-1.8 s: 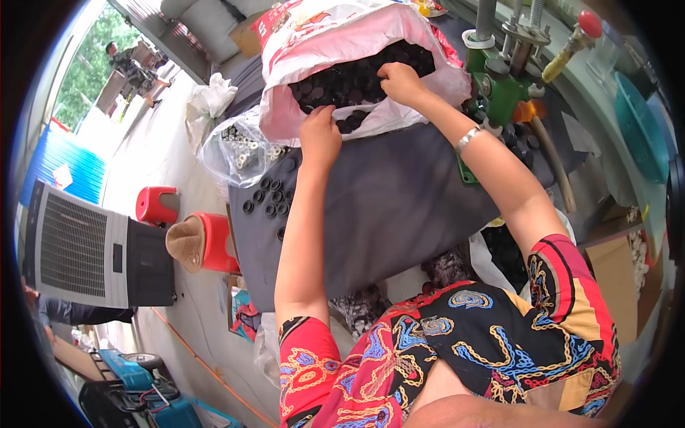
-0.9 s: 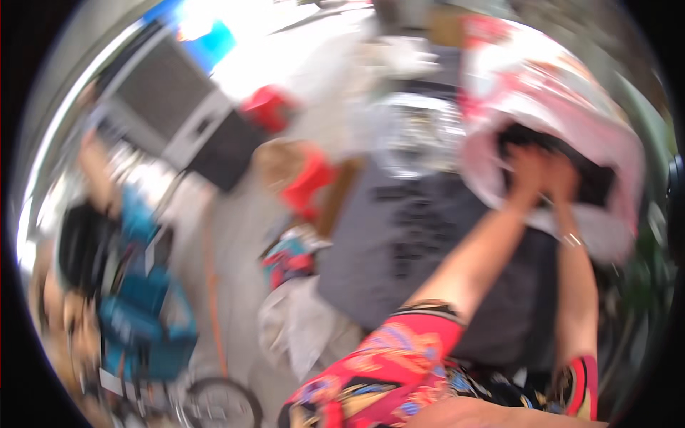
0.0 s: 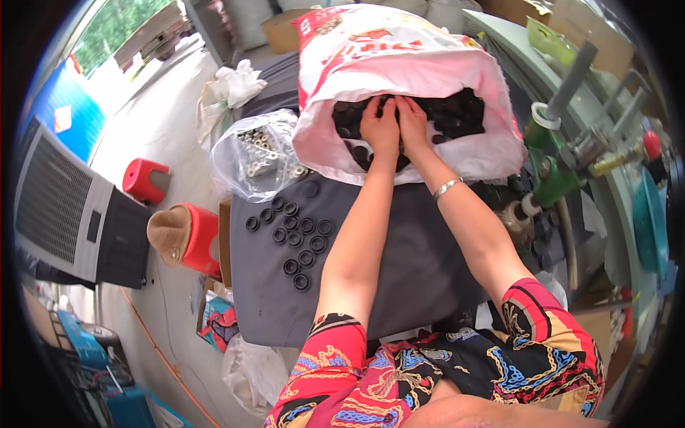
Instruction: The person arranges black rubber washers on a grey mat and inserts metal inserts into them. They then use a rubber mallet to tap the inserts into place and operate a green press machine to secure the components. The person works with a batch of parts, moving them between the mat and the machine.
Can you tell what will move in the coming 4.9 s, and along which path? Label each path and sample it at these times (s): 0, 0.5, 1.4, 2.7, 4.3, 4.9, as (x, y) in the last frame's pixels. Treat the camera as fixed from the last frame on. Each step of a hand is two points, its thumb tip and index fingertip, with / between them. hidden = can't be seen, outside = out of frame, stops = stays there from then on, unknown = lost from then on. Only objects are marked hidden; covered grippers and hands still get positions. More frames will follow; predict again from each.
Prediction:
handful of black rubber washers: (385, 106) (418, 198) (423, 253) stops
black rubber washer: hidden hidden hidden hidden (342, 243) (342, 261)
left hand: (390, 99)/(378, 95) (409, 186)/(399, 179) (363, 279)/(369, 261) unknown
right hand: (398, 96)/(393, 94) (420, 180)/(417, 176) (441, 249)/(435, 242) (376, 280)/(373, 274) (348, 234)/(346, 233) (373, 296)/(375, 283)

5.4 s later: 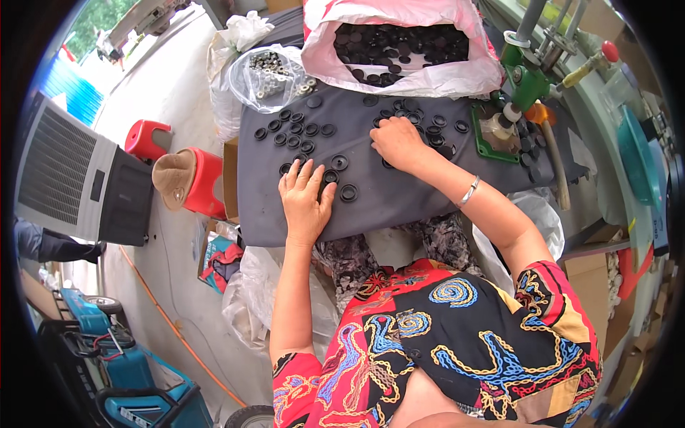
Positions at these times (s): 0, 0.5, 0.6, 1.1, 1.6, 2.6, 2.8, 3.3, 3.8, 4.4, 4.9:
black rubber washer: hidden hidden hidden hidden hidden hidden (386, 161) (365, 185) stops
left hand: (331, 184)/(320, 167) (324, 183)/(311, 166) (323, 182)/(311, 166) (321, 181)/(310, 167) (319, 180)/(308, 167) stops
right hand: (380, 147)/(377, 139) (342, 139)/(335, 137) (337, 138)/(331, 137) (366, 110)/(367, 110) (321, 110)/(320, 109) (360, 124)/(354, 118) (390, 163)/(391, 156) (382, 148)/(383, 146) (349, 161)/(347, 155) (365, 132)/(364, 130) (360, 145)/(348, 138)

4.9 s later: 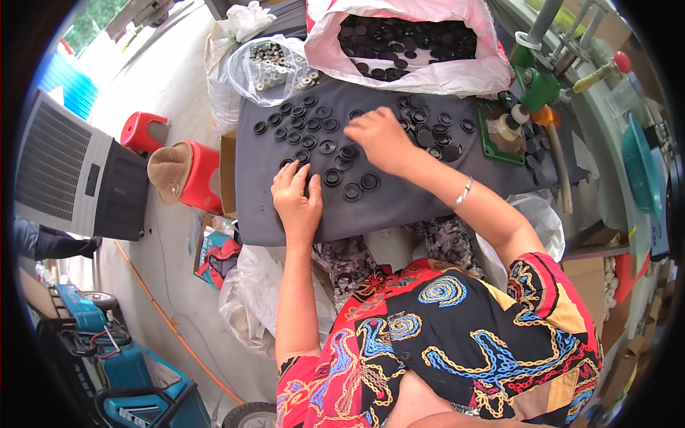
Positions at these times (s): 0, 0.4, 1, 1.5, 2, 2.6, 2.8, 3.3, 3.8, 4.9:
black rubber washer: hidden hidden hidden hidden hidden (408, 150) (406, 149) (389, 163) stops
left hand: (316, 176)/(308, 166) (316, 176)/(308, 166) (315, 176)/(308, 165) (314, 176)/(307, 164) (378, 199)/(377, 177) (349, 183)/(343, 166) stops
right hand: (364, 140)/(351, 133) (366, 163)/(358, 156) (387, 159)/(390, 149) (406, 149)/(405, 144) (412, 140)/(409, 137) (417, 181)/(414, 177) (414, 160)/(410, 156) (399, 137)/(399, 136) (407, 114)/(407, 112) (379, 110)/(379, 106)

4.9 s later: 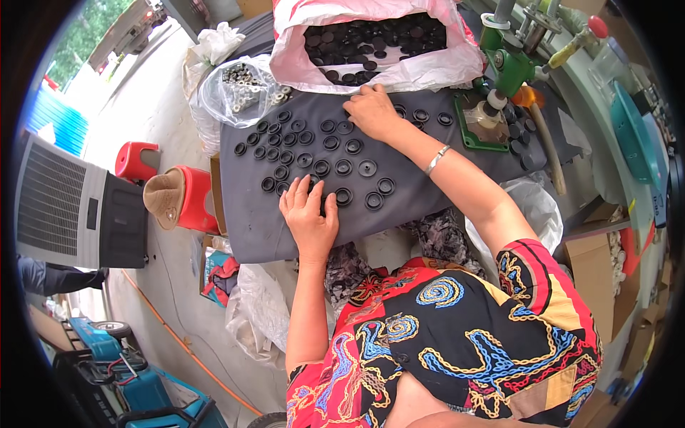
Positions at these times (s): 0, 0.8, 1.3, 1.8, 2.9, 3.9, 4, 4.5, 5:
right hand: (354, 116)/(354, 112) (373, 110)/(375, 106) (368, 116)/(369, 116) (387, 125)/(385, 116) (391, 132)/(395, 122) (394, 138)/(394, 136) (401, 140)/(402, 137) (416, 160)/(414, 149) (408, 161)/(401, 146)

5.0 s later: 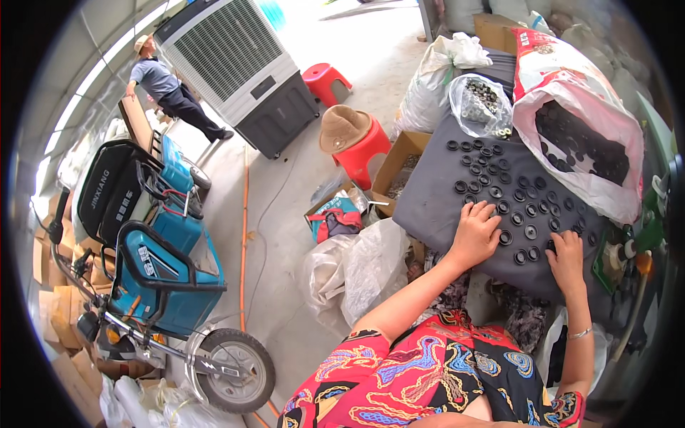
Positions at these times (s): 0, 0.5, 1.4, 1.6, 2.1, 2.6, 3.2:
left hand: (498, 232)/(499, 217) (495, 233)/(496, 222) (490, 229)/(494, 216) (489, 228)/(493, 216) (515, 266)/(527, 247) (516, 266)/(525, 244) (514, 260)/(522, 240)
right hand: (551, 253)/(555, 238) (561, 240)/(564, 230) (572, 254)/(581, 248) (577, 252)/(584, 248) (566, 262)/(566, 250) (565, 239)/(567, 231) (567, 221)/(566, 217)

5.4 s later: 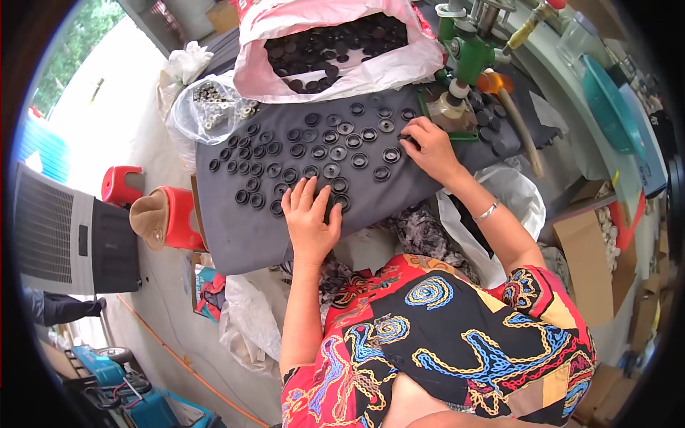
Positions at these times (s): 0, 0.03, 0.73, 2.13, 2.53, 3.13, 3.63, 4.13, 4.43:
handful of metal inserts: hidden hidden hidden hidden hidden hidden hidden (224, 92) (245, 79)
left hand: (336, 206)/(328, 187) (335, 206)/(328, 187) (335, 205)/(328, 188) (338, 201)/(332, 183) (336, 196)/(331, 176) (220, 196)/(210, 191) (224, 195)/(216, 190) (231, 192)/(220, 186) (235, 186)/(225, 180)
right hand: (405, 143)/(405, 135) (405, 145)/(404, 137) (375, 118)/(378, 103) (361, 178)/(364, 144) (358, 175)/(359, 142) (238, 126)/(233, 119) (229, 97)/(235, 92) (222, 97)/(234, 87) (246, 81)/(249, 74)

